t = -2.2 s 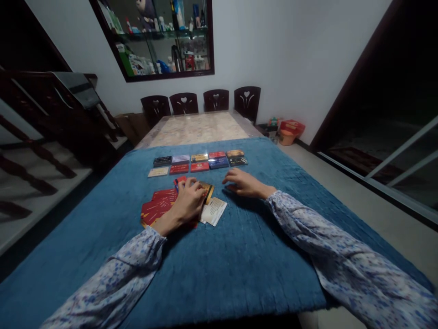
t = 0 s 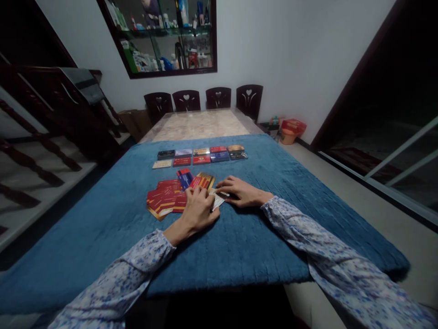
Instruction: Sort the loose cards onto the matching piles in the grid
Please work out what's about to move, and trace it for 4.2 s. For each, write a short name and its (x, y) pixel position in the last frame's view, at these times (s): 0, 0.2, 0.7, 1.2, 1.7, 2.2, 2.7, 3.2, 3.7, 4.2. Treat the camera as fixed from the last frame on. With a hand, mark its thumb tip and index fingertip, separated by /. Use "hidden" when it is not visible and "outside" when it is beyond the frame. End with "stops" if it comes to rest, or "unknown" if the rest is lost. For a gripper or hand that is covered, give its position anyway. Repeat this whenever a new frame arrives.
black card with white back: (217, 200) (217, 200) (218, 194) (218, 187) (220, 183) (220, 183) (221, 183) (222, 182) (223, 182) (226, 181)
left hand: (217, 207)/(214, 203) (218, 208)/(215, 201) (217, 199)/(217, 200) (212, 192)/(215, 189) (211, 187)/(217, 179) (211, 188)/(216, 177) (212, 189)/(216, 175) (213, 188)/(217, 175) (215, 190)/(217, 176) (218, 188)/(221, 177)
right hand: (223, 200)/(214, 196) (223, 199)/(214, 196) (223, 192)/(219, 194) (228, 184)/(222, 185) (229, 180)/(224, 179) (230, 184)/(224, 176) (230, 189)/(224, 175) (230, 190)/(224, 175) (231, 190)/(225, 175) (234, 187)/(229, 174)

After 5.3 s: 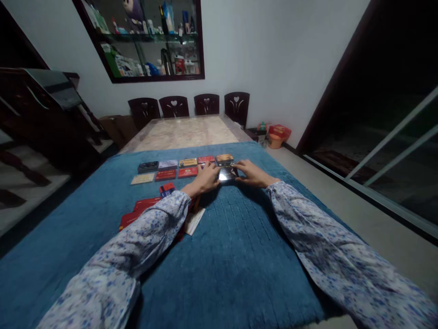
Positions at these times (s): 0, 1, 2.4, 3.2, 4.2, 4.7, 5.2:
black card with white back: (227, 174) (229, 165) (229, 165) stops
left hand: (220, 181)/(221, 173) (221, 171)/(222, 167) (221, 172)/(224, 170) (206, 173)/(211, 174) (178, 188)/(182, 191) (176, 204)/(181, 205) (184, 210)/(183, 212)
right hand: (235, 179)/(229, 169) (234, 170)/(231, 165) (235, 170)/(233, 167) (235, 168)/(233, 164) (200, 184)/(198, 186) (194, 203)/(179, 200) (193, 203)/(187, 201)

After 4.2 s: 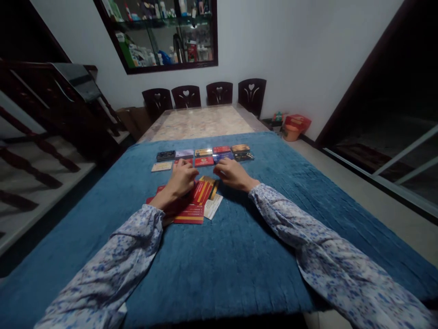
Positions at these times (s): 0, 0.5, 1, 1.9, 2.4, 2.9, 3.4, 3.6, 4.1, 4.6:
bright red card: (202, 191) (201, 195) (206, 192) (208, 191) (209, 189) (206, 181) stops
left hand: (195, 175)/(199, 178) (193, 190)/(198, 191) (201, 196)/(200, 198) (202, 198)/(202, 199) (198, 192)/(201, 196) (192, 186)/(202, 182) (191, 183)/(199, 177) (190, 183)/(199, 177) (192, 184)/(200, 176) (197, 189)/(199, 177)
right hand: (216, 172)/(214, 174) (211, 190)/(196, 187) (209, 191)/(203, 188) (214, 193)/(211, 189) (213, 185)/(211, 187) (214, 180)/(209, 181) (216, 179)/(209, 174) stops

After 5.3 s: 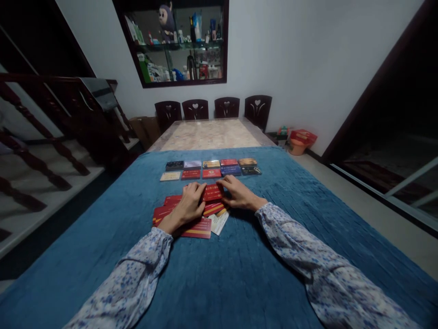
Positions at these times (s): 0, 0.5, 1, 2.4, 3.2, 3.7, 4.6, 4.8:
bright red card: (213, 192) (214, 193) (218, 185) (228, 159) stops
left hand: (202, 201)/(208, 185) (206, 202)/(209, 188) (210, 194)/(214, 183) (222, 165)/(222, 163) (223, 166)/(222, 166) (223, 166)/(223, 165) (219, 163)/(222, 162) (216, 164)/(220, 164)
right hand: (222, 197)/(214, 184) (224, 201)/(216, 187) (225, 192)/(220, 180) (235, 164)/(233, 161) (236, 166)/(234, 164) (236, 165)/(234, 164) (236, 161)/(232, 158) (235, 161)/(231, 162)

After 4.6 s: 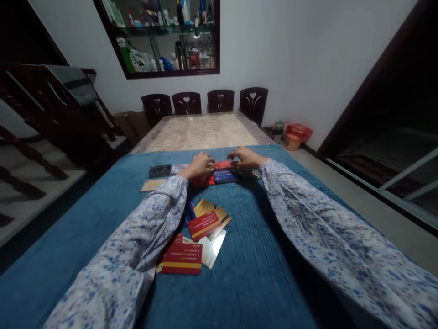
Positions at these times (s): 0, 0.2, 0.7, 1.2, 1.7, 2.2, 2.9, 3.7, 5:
dark red card with gold stripe: (182, 258) (182, 258) (182, 258) (182, 258) (182, 258) (184, 258) (184, 254) (183, 244) (188, 220)
left hand: (212, 166)/(215, 165) (208, 169)/(213, 168) (200, 183)/(205, 187) (189, 202)/(195, 203) (179, 226)/(183, 227) (177, 263)/(182, 249) (176, 260)/(185, 243) (174, 245)/(180, 243) (173, 227)/(184, 211)
right hand: (231, 164)/(226, 160) (231, 164)/(226, 166) (219, 179)/(219, 182) (210, 198)/(211, 201) (206, 216)/(203, 216) (197, 246)/(197, 239) (196, 250)/(198, 239) (198, 244)/(193, 238) (200, 221)/(193, 209)

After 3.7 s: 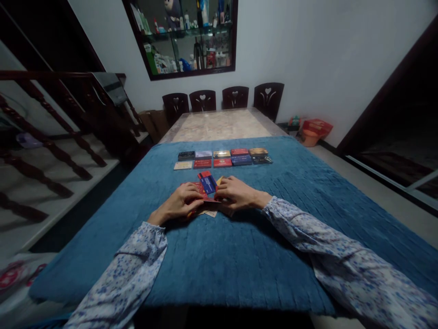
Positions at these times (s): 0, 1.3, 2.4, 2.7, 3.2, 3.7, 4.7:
dark red card with gold stripe: (209, 201) (211, 188) (209, 187) (210, 187) (209, 185) (206, 177) (202, 163)
left hand: (204, 201)/(207, 201) (200, 193)/(208, 182) (201, 193)/(209, 178) (201, 193)/(208, 178) (200, 193)/(206, 178) (197, 185)/(202, 172) (195, 169)/(199, 163)
right hand: (219, 205)/(216, 202) (220, 190)/(215, 182) (219, 192)/(213, 179) (217, 194)/(213, 179) (219, 192)/(214, 178) (217, 183)/(212, 172) (210, 168)/(210, 163)

